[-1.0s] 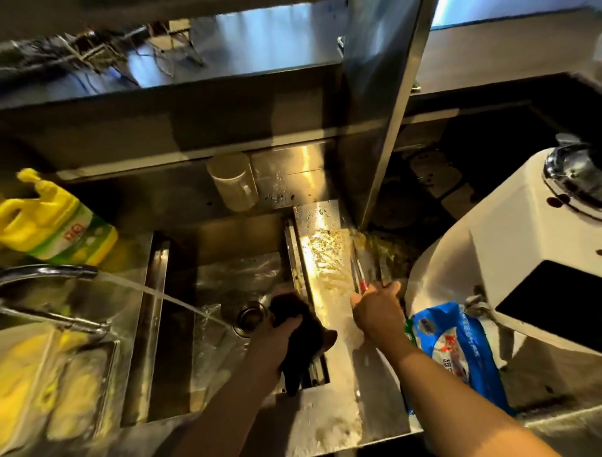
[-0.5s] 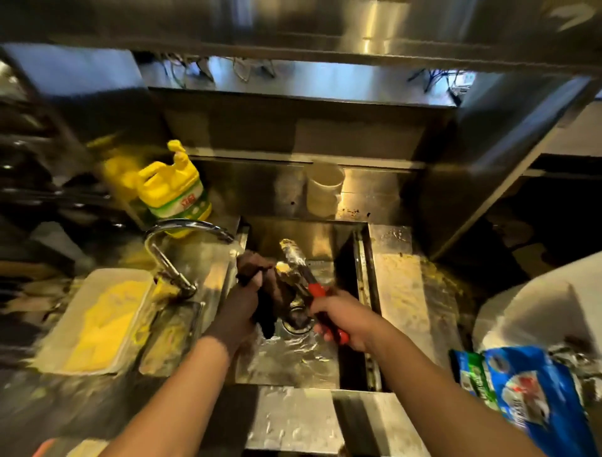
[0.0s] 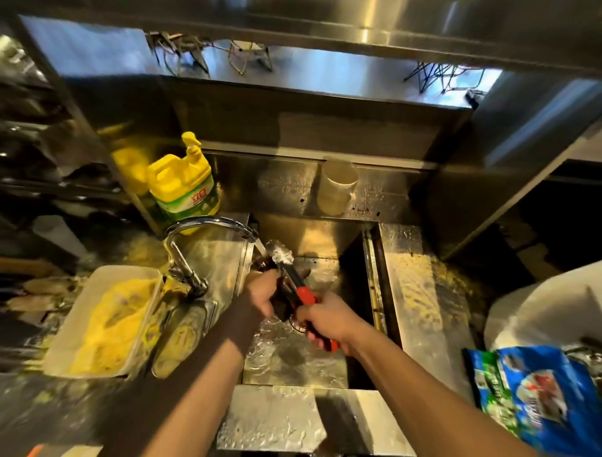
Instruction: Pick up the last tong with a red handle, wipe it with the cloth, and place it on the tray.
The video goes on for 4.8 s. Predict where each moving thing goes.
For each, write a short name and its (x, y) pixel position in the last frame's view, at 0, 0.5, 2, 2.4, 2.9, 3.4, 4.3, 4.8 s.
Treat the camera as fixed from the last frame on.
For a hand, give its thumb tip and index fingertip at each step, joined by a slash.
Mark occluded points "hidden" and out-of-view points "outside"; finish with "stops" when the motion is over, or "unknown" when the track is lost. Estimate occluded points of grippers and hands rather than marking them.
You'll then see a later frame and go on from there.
red-handled metal tongs: (302, 293) (297, 285) (313, 291) (310, 292) (308, 291) (300, 289) (370, 285) (549, 343)
dark brown cloth: (280, 294) (285, 279) (279, 270) (280, 278) (288, 278) (286, 281) (309, 312) (460, 349)
left hand: (283, 274)/(292, 276) (281, 270)/(291, 265) (258, 253)/(281, 250) (274, 257)/(288, 260) (282, 270)/(285, 267) (274, 269)/(275, 267) (311, 294)/(312, 295) (470, 337)/(467, 329)
right hand: (299, 321)/(296, 318) (296, 306)/(296, 313) (302, 302)/(309, 302) (308, 320)/(305, 309) (302, 308)/(300, 313) (301, 306)/(301, 309) (376, 313)/(374, 306) (547, 391)/(561, 403)

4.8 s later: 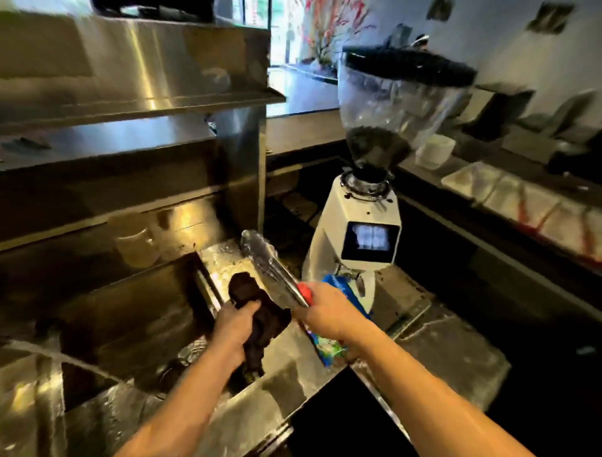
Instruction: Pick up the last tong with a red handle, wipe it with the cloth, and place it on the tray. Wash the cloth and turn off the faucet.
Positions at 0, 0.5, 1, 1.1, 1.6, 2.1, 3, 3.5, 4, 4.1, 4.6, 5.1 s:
red-handled metal tongs: (282, 277) (508, 282) outside outside outside outside hidden hidden hidden hidden hidden hidden
dark brown cloth: (259, 316) (454, 317) outside outside outside outside (438, 331) (184, 362) (69, 400) (54, 411) (3, 382) outside
left hand: (259, 302)/(258, 298) (457, 306)/(460, 300) outside outside outside outside (444, 308)/(435, 303) (173, 338)/(186, 337) (24, 379)/(57, 390) (26, 385)/(53, 395) (18, 375)/outside outside
right hand: (295, 308)/(302, 310) (496, 309)/(504, 316) outside outside outside outside (476, 299)/(479, 306) (198, 318)/(194, 325) (16, 339)/(6, 341) outside outside outside

